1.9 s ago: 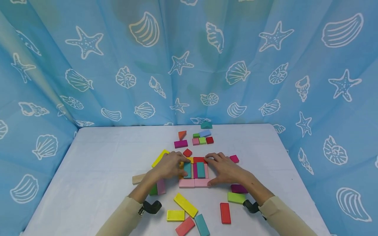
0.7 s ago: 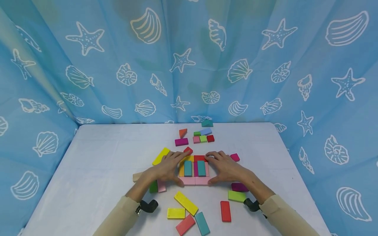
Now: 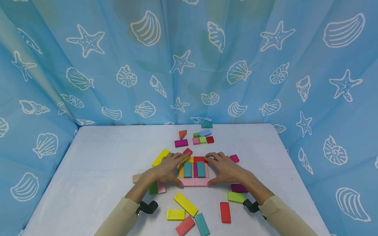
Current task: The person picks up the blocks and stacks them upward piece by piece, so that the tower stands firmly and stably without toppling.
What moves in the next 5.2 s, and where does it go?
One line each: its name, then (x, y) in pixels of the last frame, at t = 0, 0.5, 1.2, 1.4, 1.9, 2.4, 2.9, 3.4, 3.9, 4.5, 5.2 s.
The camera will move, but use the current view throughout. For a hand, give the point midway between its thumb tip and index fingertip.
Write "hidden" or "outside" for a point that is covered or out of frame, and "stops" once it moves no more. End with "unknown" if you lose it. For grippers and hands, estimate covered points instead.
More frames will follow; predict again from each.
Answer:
magenta rectangular block: (181, 144) (181, 144) (181, 144) (186, 149) (194, 164) (194, 164) (194, 165) (194, 165) (189, 152) (181, 146) (181, 146)
left hand: (191, 167) (185, 153) (181, 145) (186, 150) (192, 162) (193, 163) (193, 164) (192, 164) (188, 153) (180, 147) (164, 158)

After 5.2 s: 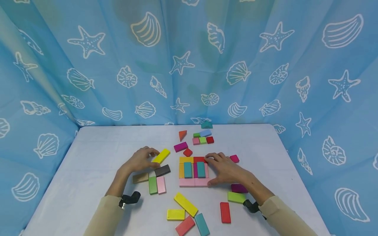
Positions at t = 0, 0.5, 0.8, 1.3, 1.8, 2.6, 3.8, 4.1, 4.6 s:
long yellow block: (161, 157) (165, 154) (187, 158) (195, 164) stops
long yellow block: (186, 205) (186, 205) (186, 205) (186, 205) (186, 205) (186, 204) (192, 173) (194, 172) (195, 171)
left hand: (164, 158) (166, 156) (185, 159) (193, 163) (193, 163) (188, 189) (193, 172) stops

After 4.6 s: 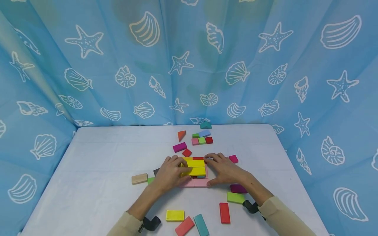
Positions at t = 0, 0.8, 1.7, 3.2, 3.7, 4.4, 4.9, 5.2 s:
magenta rectangular block: (180, 147) (180, 147) (181, 147) (190, 165) stops
dark brown block: (156, 171) (156, 171) (156, 171) hidden hidden (162, 169) (164, 169) (177, 149)
left hand: (195, 171) (193, 165) (184, 147) (192, 158) (192, 159) (173, 165) (174, 166) (183, 146)

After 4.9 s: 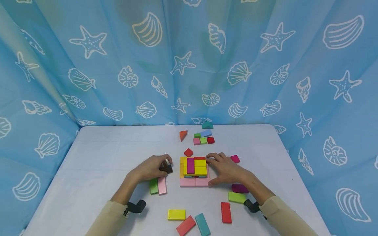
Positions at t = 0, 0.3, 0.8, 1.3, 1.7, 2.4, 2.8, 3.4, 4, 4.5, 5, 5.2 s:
dark brown block: (166, 168) (179, 149) (201, 161) (202, 166) stops
light pink block: (162, 186) (162, 186) (162, 186) (162, 186) (162, 186) (162, 186) (162, 186) (164, 187) (166, 173) (189, 155) (196, 159) (196, 159)
left hand: (175, 165) (185, 146) (206, 154) (205, 157) (204, 158) (204, 158) (197, 153) (176, 183) (172, 172) (192, 155) (199, 158) (199, 158)

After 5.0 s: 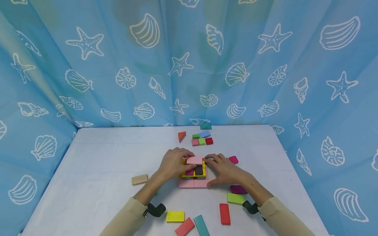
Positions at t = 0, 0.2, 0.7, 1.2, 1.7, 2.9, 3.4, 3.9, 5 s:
natural wood block: (140, 180) (140, 180) (140, 180) (140, 179) (141, 179) (188, 169) (195, 168) stops
left hand: (197, 159) (197, 160) (197, 159) (180, 158) (151, 174) (192, 168) (198, 169) (199, 164) (189, 160)

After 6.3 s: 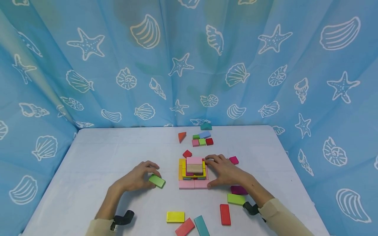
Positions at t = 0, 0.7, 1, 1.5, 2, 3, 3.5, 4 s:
green rectangular block: (157, 181) (184, 153) (191, 156) (194, 159) stops
left hand: (163, 179) (188, 153) (196, 155) (198, 158) (198, 158) (190, 162) (184, 207) (182, 207)

